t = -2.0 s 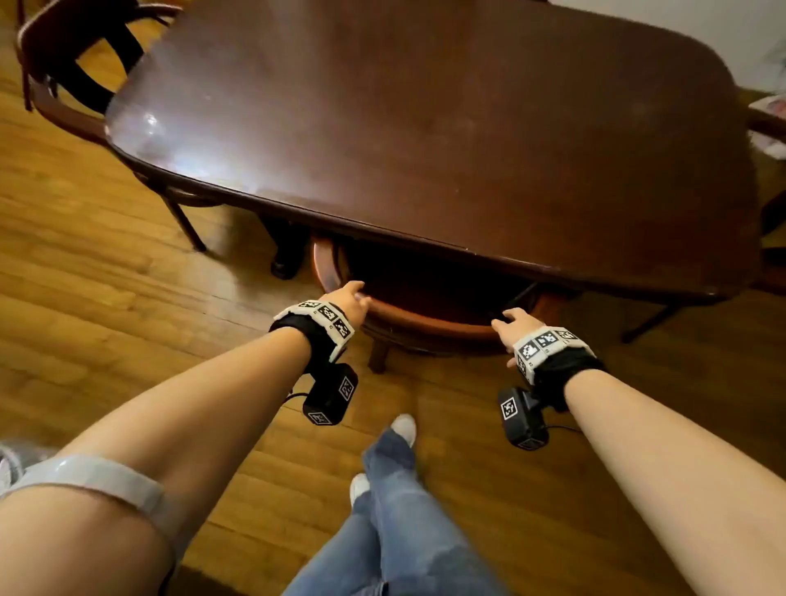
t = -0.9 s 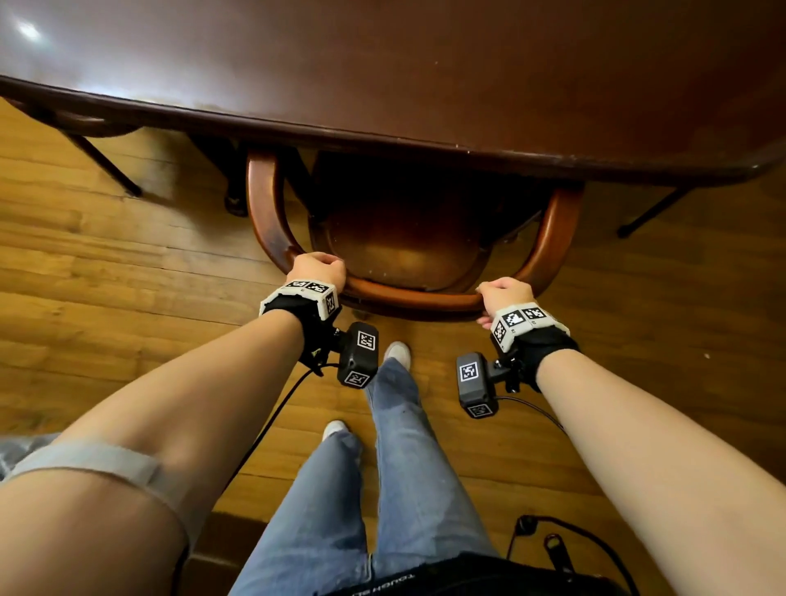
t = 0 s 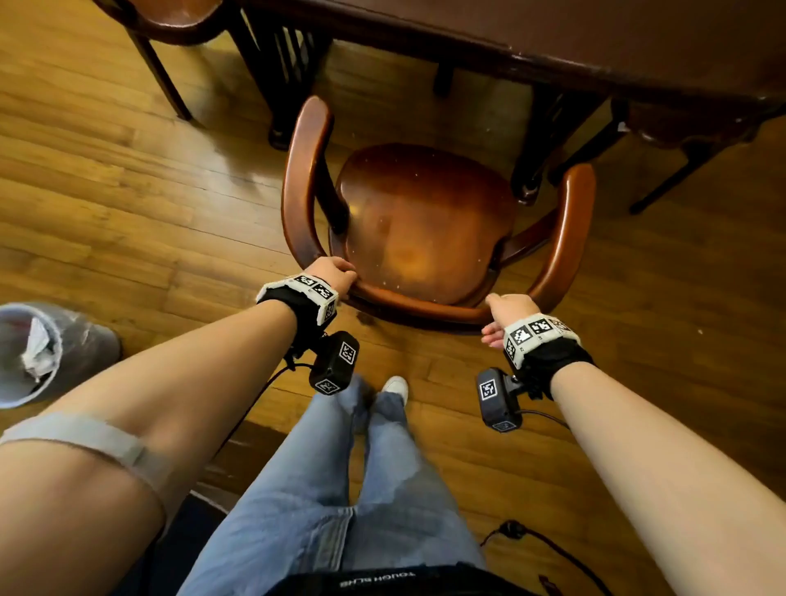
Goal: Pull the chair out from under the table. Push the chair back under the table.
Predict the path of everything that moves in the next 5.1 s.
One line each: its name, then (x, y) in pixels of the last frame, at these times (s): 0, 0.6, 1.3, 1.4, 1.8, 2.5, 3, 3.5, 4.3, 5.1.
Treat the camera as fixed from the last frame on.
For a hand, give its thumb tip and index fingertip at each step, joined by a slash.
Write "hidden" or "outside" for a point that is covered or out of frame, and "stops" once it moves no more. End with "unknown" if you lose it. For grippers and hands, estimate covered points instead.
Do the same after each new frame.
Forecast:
wooden armchair with curved back: (424, 227) (322, 242) hidden hidden hidden hidden hidden hidden hidden hidden
wooden armchair with curved back: (172, 18) (172, 18) (172, 18) (172, 18) (172, 18) (172, 18) outside outside outside outside
left hand: (353, 272)/(357, 271) (2, 166)/(20, 161) outside outside outside outside outside outside outside outside
right hand: (490, 299)/(485, 306) (163, 136)/(180, 146) outside outside outside outside outside outside outside outside

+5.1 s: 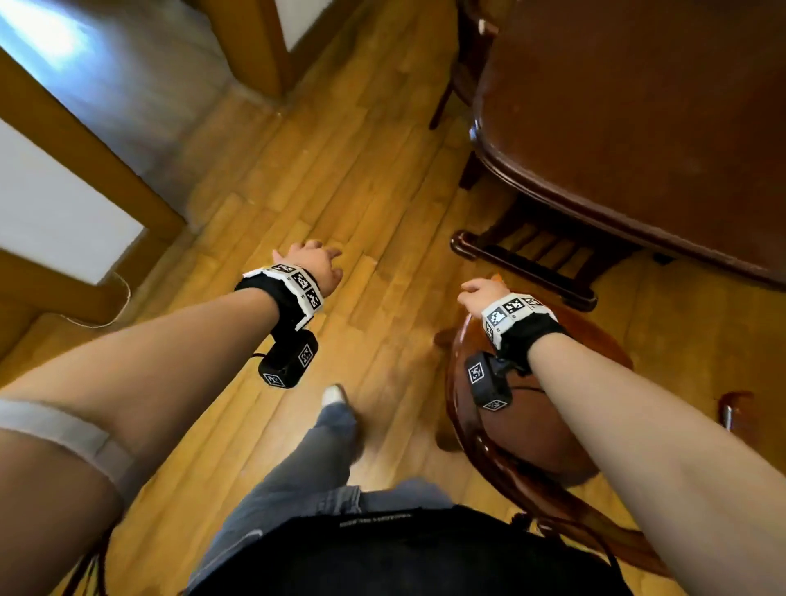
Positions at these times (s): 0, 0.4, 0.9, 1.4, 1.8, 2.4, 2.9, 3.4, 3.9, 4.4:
wooden armchair with curved back: (473, 55) (473, 55) (473, 55) (473, 55) (473, 55) (498, 32) (501, 23) (477, 6) outside outside
left hand: (340, 268)/(339, 249) (284, 132)/(283, 116) outside outside outside outside outside outside outside outside
right hand: (461, 296)/(462, 286) (399, 170)/(409, 154) (401, 6)/(409, 2) outside outside outside outside outside outside outside

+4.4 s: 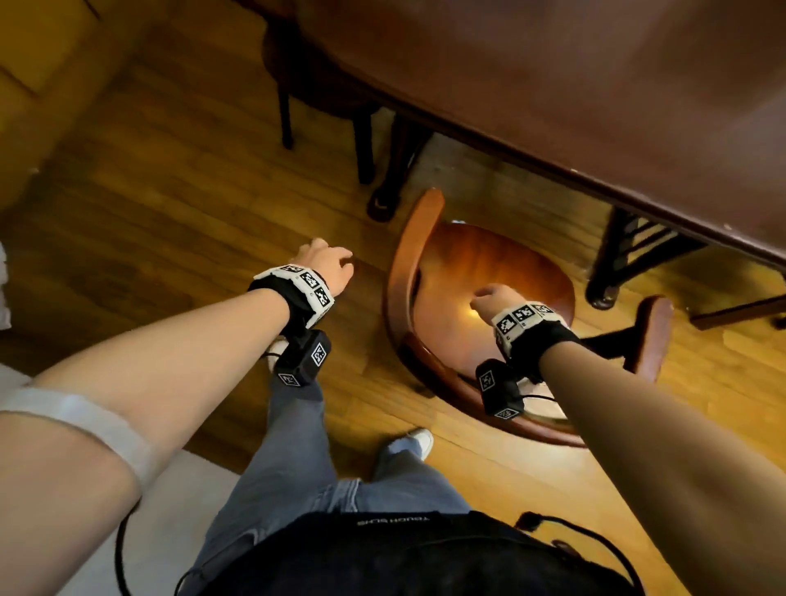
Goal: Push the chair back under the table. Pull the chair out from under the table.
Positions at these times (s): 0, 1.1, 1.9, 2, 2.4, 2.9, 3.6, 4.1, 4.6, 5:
wooden armchair with curved back: (322, 76) (322, 76) (322, 76) (322, 76) (322, 76) (342, 42) (308, 27) (282, 27) (288, 43) (288, 43)
left hand: (348, 262)/(348, 251) outside outside outside outside outside outside outside outside outside
right hand: (472, 301)/(475, 293) outside outside outside outside outside outside outside outside outside

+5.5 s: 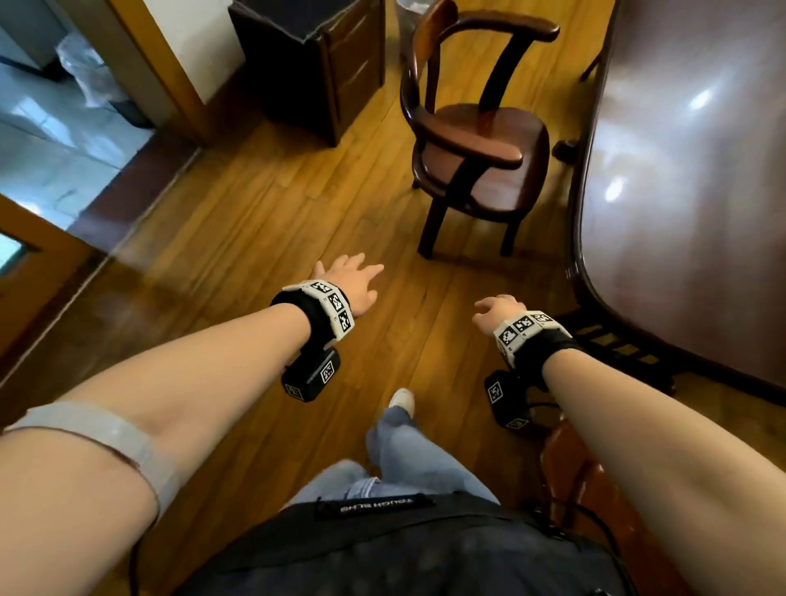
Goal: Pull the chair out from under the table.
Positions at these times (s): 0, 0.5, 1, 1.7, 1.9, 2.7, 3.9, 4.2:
wooden armchair with curved back: (479, 154) (479, 154) (479, 154) (481, 142) (479, 141) (408, 213) (189, 437) (177, 431)
left hand: (373, 292)/(379, 263) (377, 131)/(380, 119) (404, 57)/(411, 53) (419, 57)/(428, 24) (413, 57)/(413, 21) (341, 115)/(356, 88) (185, 347)/(239, 343) (191, 352)/(260, 358)
right hand: (478, 316)/(478, 304) (453, 175)/(459, 173) (456, 115)/(464, 122) (444, 121)/(444, 137) (435, 122)/(437, 139) (329, 190)/(331, 207) (108, 380)/(106, 380) (120, 358)/(123, 367)

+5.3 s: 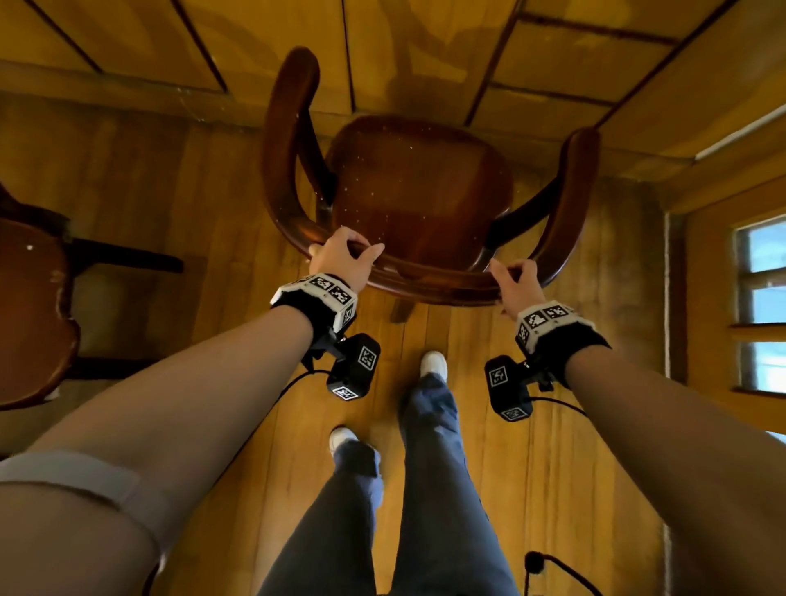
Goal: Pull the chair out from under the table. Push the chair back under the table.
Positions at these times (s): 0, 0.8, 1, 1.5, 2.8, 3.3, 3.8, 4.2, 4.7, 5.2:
wooden armchair with curved back: (420, 197) (475, 115) (461, 127) (461, 127) hidden hidden hidden hidden hidden hidden
left hand: (381, 244)/(367, 245) (431, 190)/(403, 172) (376, 211)/(337, 195) outside outside outside unknown
right hand: (490, 260)/(503, 272) (528, 183)/(524, 175) (468, 198)/(459, 174) (136, 592)/(151, 561) outside outside outside outside outside outside

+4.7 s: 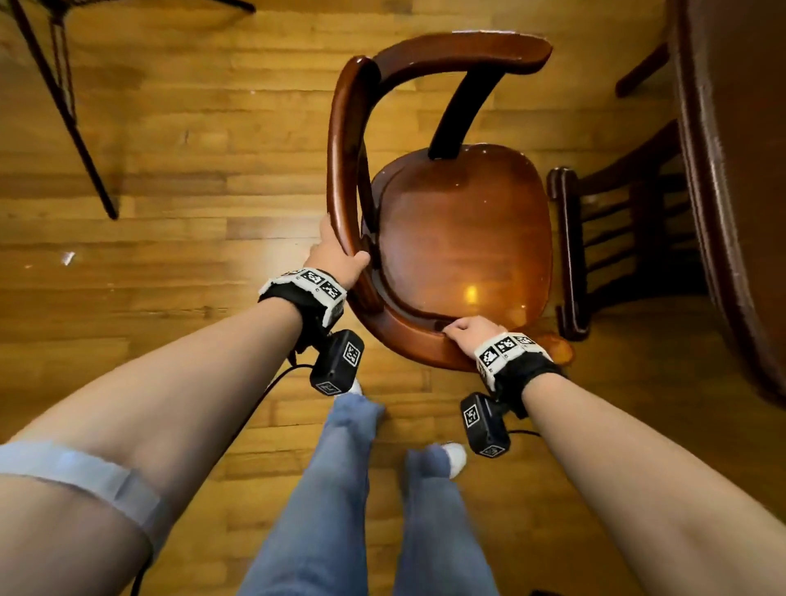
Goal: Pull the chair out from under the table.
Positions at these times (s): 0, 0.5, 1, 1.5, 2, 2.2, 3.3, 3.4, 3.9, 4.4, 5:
wooden armchair with curved back: (461, 234) (460, 267) (496, 364) (554, 455) (564, 485) (564, 486) (583, 495) (595, 502) (687, 540) outside outside
left hand: (363, 253)/(333, 227) (372, 335)/(335, 301) (421, 509)/(384, 457) outside/(471, 549) outside/(498, 564) (519, 569)/(507, 484) (602, 473)/(605, 456) (624, 479)/(626, 460) (767, 555)/(761, 528) outside outside
right hand: (448, 327)/(444, 334) (460, 390)/(465, 389) (503, 553)/(500, 545) outside outside outside (536, 576)/(528, 589) (557, 585)/outside outside outside outside

